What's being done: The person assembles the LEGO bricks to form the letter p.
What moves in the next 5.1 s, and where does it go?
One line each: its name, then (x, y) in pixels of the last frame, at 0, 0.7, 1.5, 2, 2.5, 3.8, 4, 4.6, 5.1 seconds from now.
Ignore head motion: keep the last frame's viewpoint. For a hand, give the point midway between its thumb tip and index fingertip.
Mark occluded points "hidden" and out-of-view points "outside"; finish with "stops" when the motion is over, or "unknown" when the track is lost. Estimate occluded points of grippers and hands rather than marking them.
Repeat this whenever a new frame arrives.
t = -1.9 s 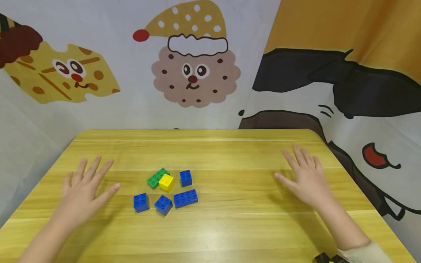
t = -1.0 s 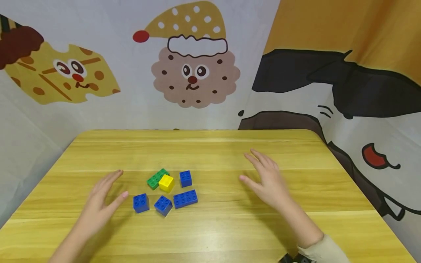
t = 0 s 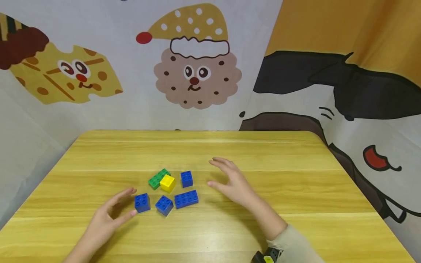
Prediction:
blue square brick: (142, 202) (142, 202) (142, 203) (140, 201) (144, 198) (181, 193) (187, 193) (203, 193) (214, 194)
blue square brick: (187, 179) (187, 179) (187, 179) (188, 179) (196, 176) (221, 189) (223, 191) (225, 200) (226, 203)
left hand: (135, 200) (139, 203) (138, 202) (135, 203) (140, 200) (179, 196) (184, 195) (201, 194) (213, 195)
right hand: (210, 172) (195, 175) (189, 176) (190, 177) (199, 174) (225, 189) (226, 192) (229, 202) (230, 204)

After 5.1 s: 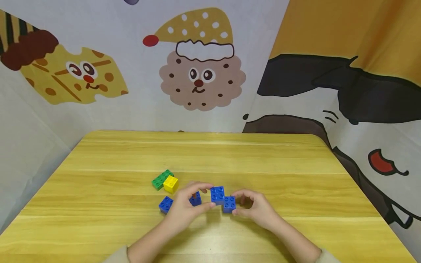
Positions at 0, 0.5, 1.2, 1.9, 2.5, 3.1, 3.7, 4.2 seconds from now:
blue square brick: (218, 195) (224, 195) (228, 197) stops
left hand: (216, 196) (222, 196) (227, 197) (229, 200) stops

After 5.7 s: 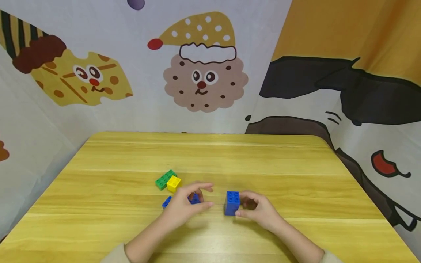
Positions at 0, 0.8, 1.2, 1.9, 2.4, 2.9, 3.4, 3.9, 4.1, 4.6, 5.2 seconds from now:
green rectangular brick: (166, 179) (166, 179) (166, 179) (166, 179) (166, 179) (166, 179) (166, 180) (165, 178) (164, 176) (166, 173) (180, 177)
left hand: (215, 196) (186, 191) (170, 187) (158, 181) (160, 182) (162, 183) (162, 184) (161, 181) (159, 180) (161, 176) (176, 180)

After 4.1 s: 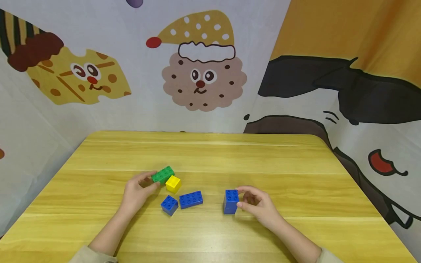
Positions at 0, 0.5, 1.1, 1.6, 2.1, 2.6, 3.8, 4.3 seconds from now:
green rectangular brick: (163, 175) (164, 171) (179, 176) (198, 182) (211, 185) (220, 187) (233, 190) (237, 192)
left hand: (158, 179) (159, 175) (174, 179) (193, 185) (205, 187) (216, 189) (229, 193) (233, 194)

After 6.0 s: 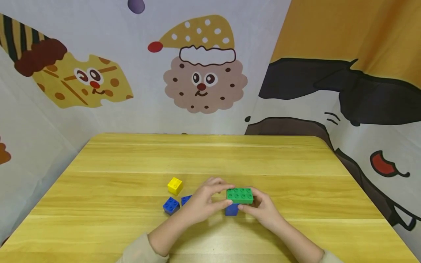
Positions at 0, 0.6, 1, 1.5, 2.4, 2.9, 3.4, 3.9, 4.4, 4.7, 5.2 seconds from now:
left hand: (236, 196) (235, 196) (236, 196) (236, 196) (236, 196) (237, 198) (237, 198) (237, 198) (238, 197) (234, 197) (214, 200)

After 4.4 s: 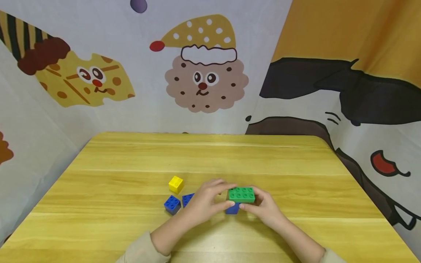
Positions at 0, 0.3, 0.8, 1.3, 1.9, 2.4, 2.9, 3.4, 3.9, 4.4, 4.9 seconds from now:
blue square brick: (172, 205) (172, 205) (172, 205) (172, 205) (172, 205) (172, 205) (172, 205) (173, 205) (182, 199) (195, 194) (209, 191)
left hand: (238, 195) (235, 195) (215, 198) (194, 198) (177, 202) (173, 204) (172, 205) (174, 205) (183, 201) (195, 195) (210, 190)
right hand: (240, 199) (244, 199) (248, 196) stops

